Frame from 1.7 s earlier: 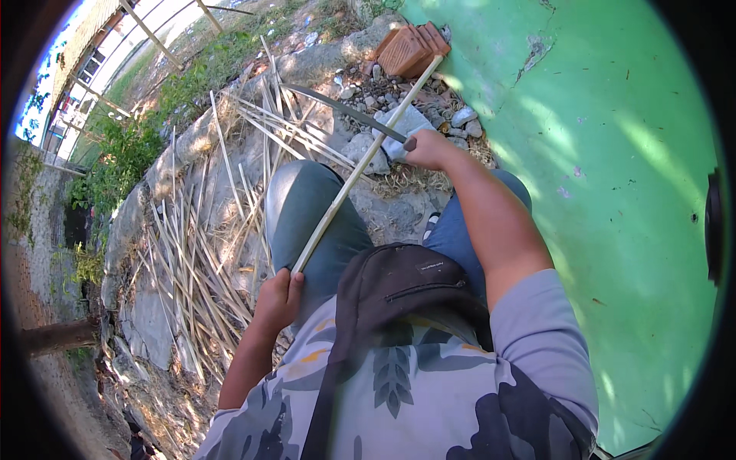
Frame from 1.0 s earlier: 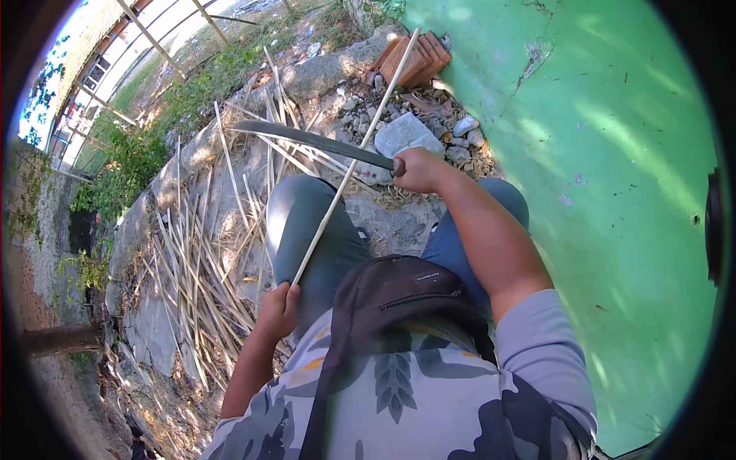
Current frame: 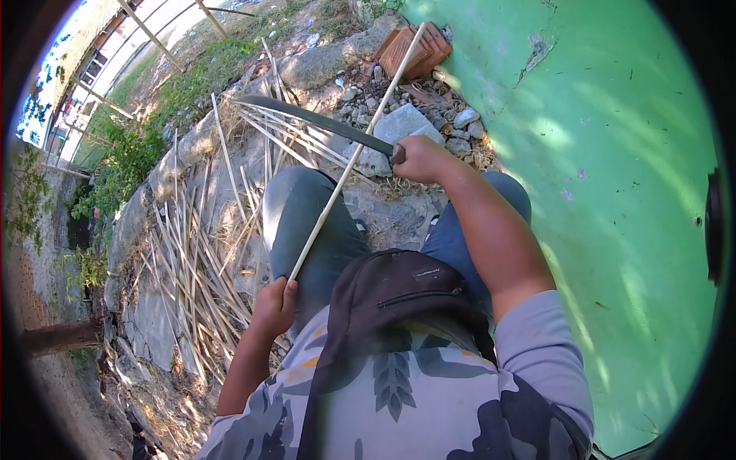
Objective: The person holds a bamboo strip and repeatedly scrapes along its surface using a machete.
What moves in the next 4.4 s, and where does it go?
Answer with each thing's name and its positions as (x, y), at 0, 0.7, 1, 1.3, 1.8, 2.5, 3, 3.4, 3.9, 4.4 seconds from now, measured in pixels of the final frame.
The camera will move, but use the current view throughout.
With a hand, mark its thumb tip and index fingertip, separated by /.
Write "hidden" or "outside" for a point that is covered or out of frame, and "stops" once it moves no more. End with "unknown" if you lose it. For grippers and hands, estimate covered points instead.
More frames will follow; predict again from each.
machete: (324, 122) (347, 118) (323, 135) (358, 102) (371, 88) (334, 138) (337, 129) (329, 153) (334, 137) (331, 137)
left hand: (294, 283)/(286, 297) (294, 279)/(288, 292) (293, 283)/(287, 296) (293, 280)/(286, 294) (292, 281)/(287, 294) (280, 293)/(278, 308) (279, 293)/(273, 307) (282, 289)/(274, 304) (286, 285)/(276, 300) (287, 284)/(277, 298)
right hand: (398, 171)/(396, 163) (414, 165)/(408, 158) (405, 171)/(402, 163) (419, 156)/(414, 148) (425, 150)/(427, 146) (411, 160)/(414, 150) (414, 153)/(415, 147) (414, 164)/(411, 157) (409, 162)/(408, 157) (405, 165)/(404, 160)

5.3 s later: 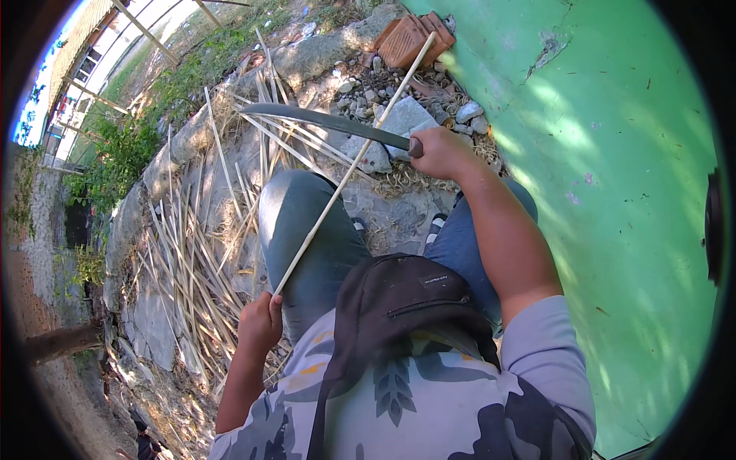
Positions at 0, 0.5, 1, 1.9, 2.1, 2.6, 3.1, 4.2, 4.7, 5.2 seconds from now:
machete: (336, 122) (343, 105) (352, 91) (330, 149) (358, 98) (370, 82) (338, 121) (339, 121) (306, 82) (292, 149)
left hand: (280, 296)/(271, 308) (280, 297)/(270, 308) (281, 296)/(273, 305) (283, 296)/(272, 304) (281, 295)/(271, 303) (279, 293)/(271, 301) (281, 295)/(274, 301) (268, 312)/(268, 327) (268, 309)/(270, 320) (292, 304)/(282, 304)
right hand: (415, 157)/(414, 152) (418, 156)/(418, 149) (425, 143)/(428, 139) (423, 165)/(420, 157) (431, 148)/(429, 144) (434, 139)/(432, 134) (426, 156)/(425, 148) (427, 150)/(426, 141) (389, 162)/(387, 147) (384, 180)/(381, 165)

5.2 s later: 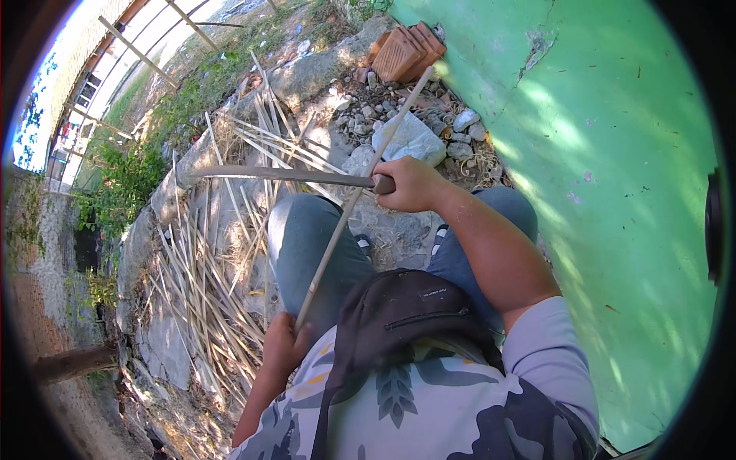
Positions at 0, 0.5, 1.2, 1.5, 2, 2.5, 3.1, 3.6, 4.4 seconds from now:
machete: (293, 175) (310, 170) (318, 188) (332, 157) (361, 120) (363, 113) (372, 123) (338, 180) (370, 122)
long bamboo strip: (351, 202) (335, 186) (332, 192) (349, 193) (354, 199) (358, 196) (358, 210) stops
left hand: (302, 323)/(292, 323) (288, 321)/(296, 337) (294, 321)/(296, 334) (298, 320)/(295, 330) (297, 318)/(291, 329) (296, 313)/(291, 325) (289, 329)/(282, 339) stops
right hand: (383, 199)/(379, 185) (399, 187)/(400, 176) (400, 195)/(402, 182) (411, 170)/(416, 163) (424, 160)/(427, 156) (428, 155)/(427, 150) (446, 152)/(448, 145) (426, 174)/(425, 165) (441, 156)/(442, 150)

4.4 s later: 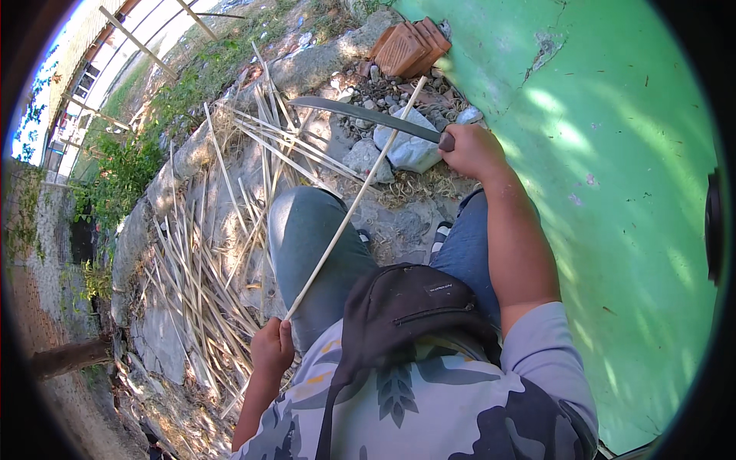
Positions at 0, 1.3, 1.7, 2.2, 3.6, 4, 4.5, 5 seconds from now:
machete: (375, 116) (377, 106) (366, 115) (362, 145) (351, 123) (321, 176) (322, 177) (328, 172)
right hand: (446, 153)/(447, 147) (445, 147)/(452, 140) (442, 148)/(449, 141) (440, 165)/(446, 154) (420, 166)/(419, 161) (412, 183)/(413, 176) (411, 184)/(409, 179) (415, 179)/(414, 177)

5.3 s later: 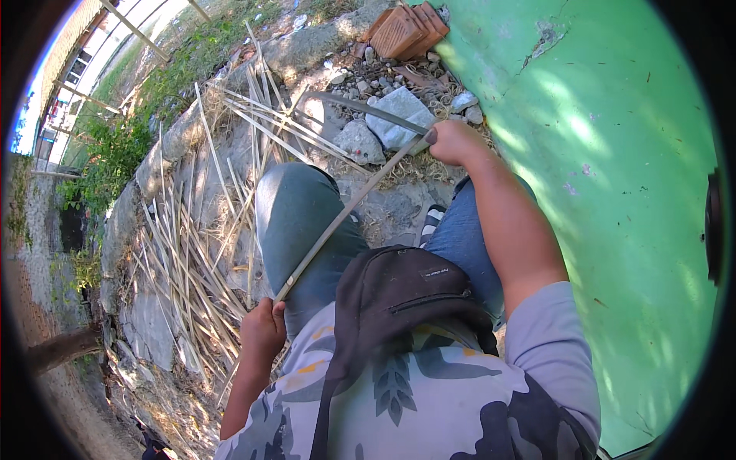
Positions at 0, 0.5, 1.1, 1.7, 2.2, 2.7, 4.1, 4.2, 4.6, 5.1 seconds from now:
machete: (370, 110) (362, 106) (340, 116) (310, 153) (316, 148) (320, 138) (334, 130) (331, 136) (334, 107) (319, 129)
long bamboo strip: (354, 201) (356, 195) (352, 187) (346, 190) (347, 188) (349, 187) (345, 190) (346, 192) (346, 184) (342, 185)
left hand: (281, 303)/(272, 314) (282, 303)/(276, 317) (286, 301)/(280, 313) (284, 302)/(278, 314) (284, 301)/(279, 314) (283, 302)/(278, 316) (284, 309)/(288, 325) stops
right hand: (433, 145)/(427, 139) (432, 149)/(434, 144) (415, 153)/(421, 149) (405, 153)/(409, 151) (410, 155)/(412, 150) (412, 149)/(414, 145) (417, 151)/(420, 142) (415, 152)/(418, 143) (406, 144)/(410, 140) (402, 156)/(403, 153)

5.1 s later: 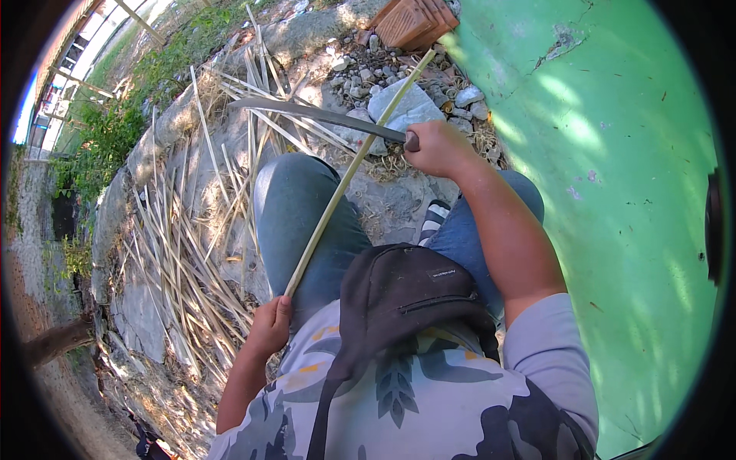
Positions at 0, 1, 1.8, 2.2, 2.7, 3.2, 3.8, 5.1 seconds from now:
machete: (327, 116) (356, 109) (322, 128) (329, 117) (343, 104) (371, 80) (363, 88) (385, 81)
long bamboo strip: (347, 176) (358, 184) stops
right hand: (413, 150)/(414, 147) (430, 147)/(428, 144) (421, 149)/(423, 147) (420, 142)/(425, 142) (429, 135)/(431, 135) (434, 130)/(435, 129) (440, 136)/(443, 132) (453, 135)/(452, 132)

